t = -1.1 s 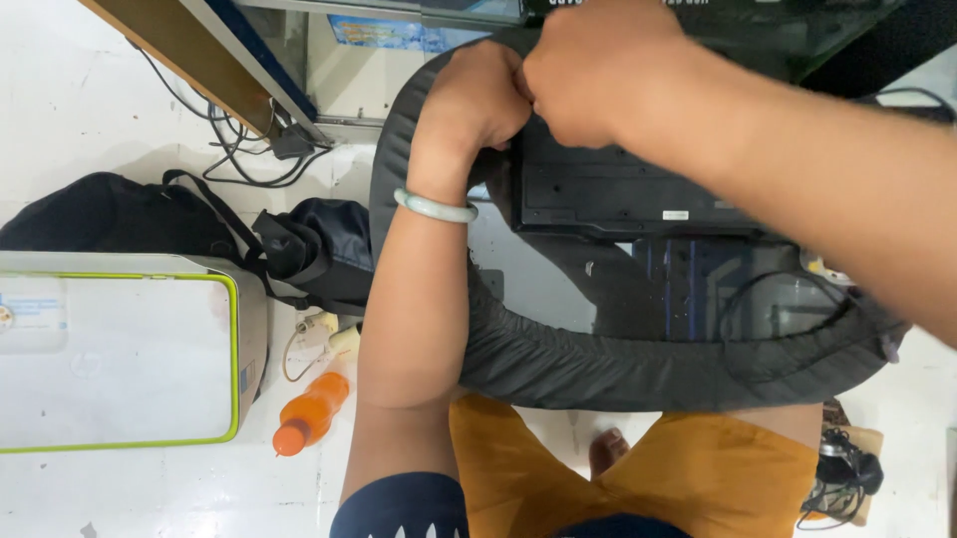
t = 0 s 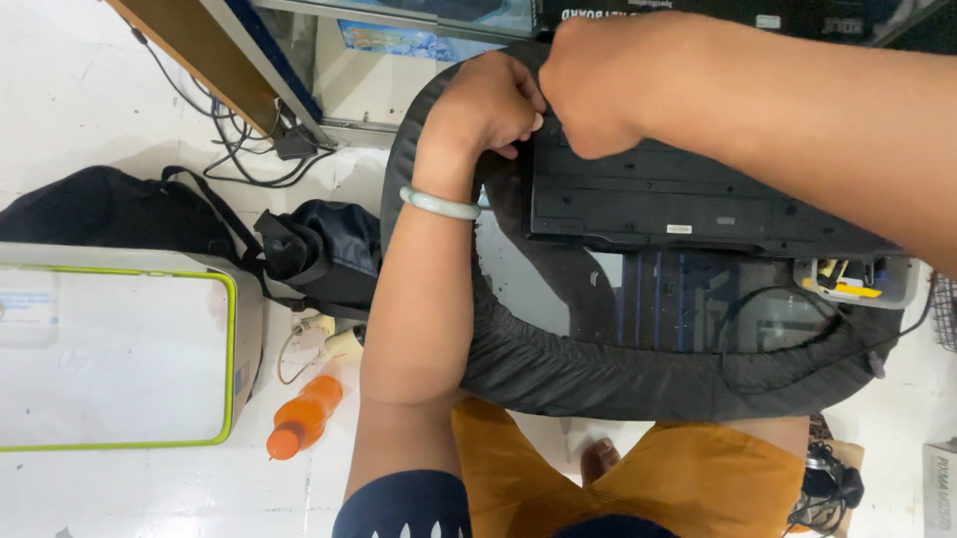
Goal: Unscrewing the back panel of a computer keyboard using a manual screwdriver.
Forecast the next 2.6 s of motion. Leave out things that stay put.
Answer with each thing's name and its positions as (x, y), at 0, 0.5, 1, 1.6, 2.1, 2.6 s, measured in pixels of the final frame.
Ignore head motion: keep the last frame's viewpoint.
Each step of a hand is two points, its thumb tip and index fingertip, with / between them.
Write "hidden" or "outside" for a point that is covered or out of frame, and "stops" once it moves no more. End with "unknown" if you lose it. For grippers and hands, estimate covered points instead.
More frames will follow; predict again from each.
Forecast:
right hand: (594, 110)/(607, 125) (601, 113)/(610, 127) (586, 121)/(603, 118) (558, 136)/(562, 135) (617, 75)/(615, 88) (557, 102)/(568, 106)

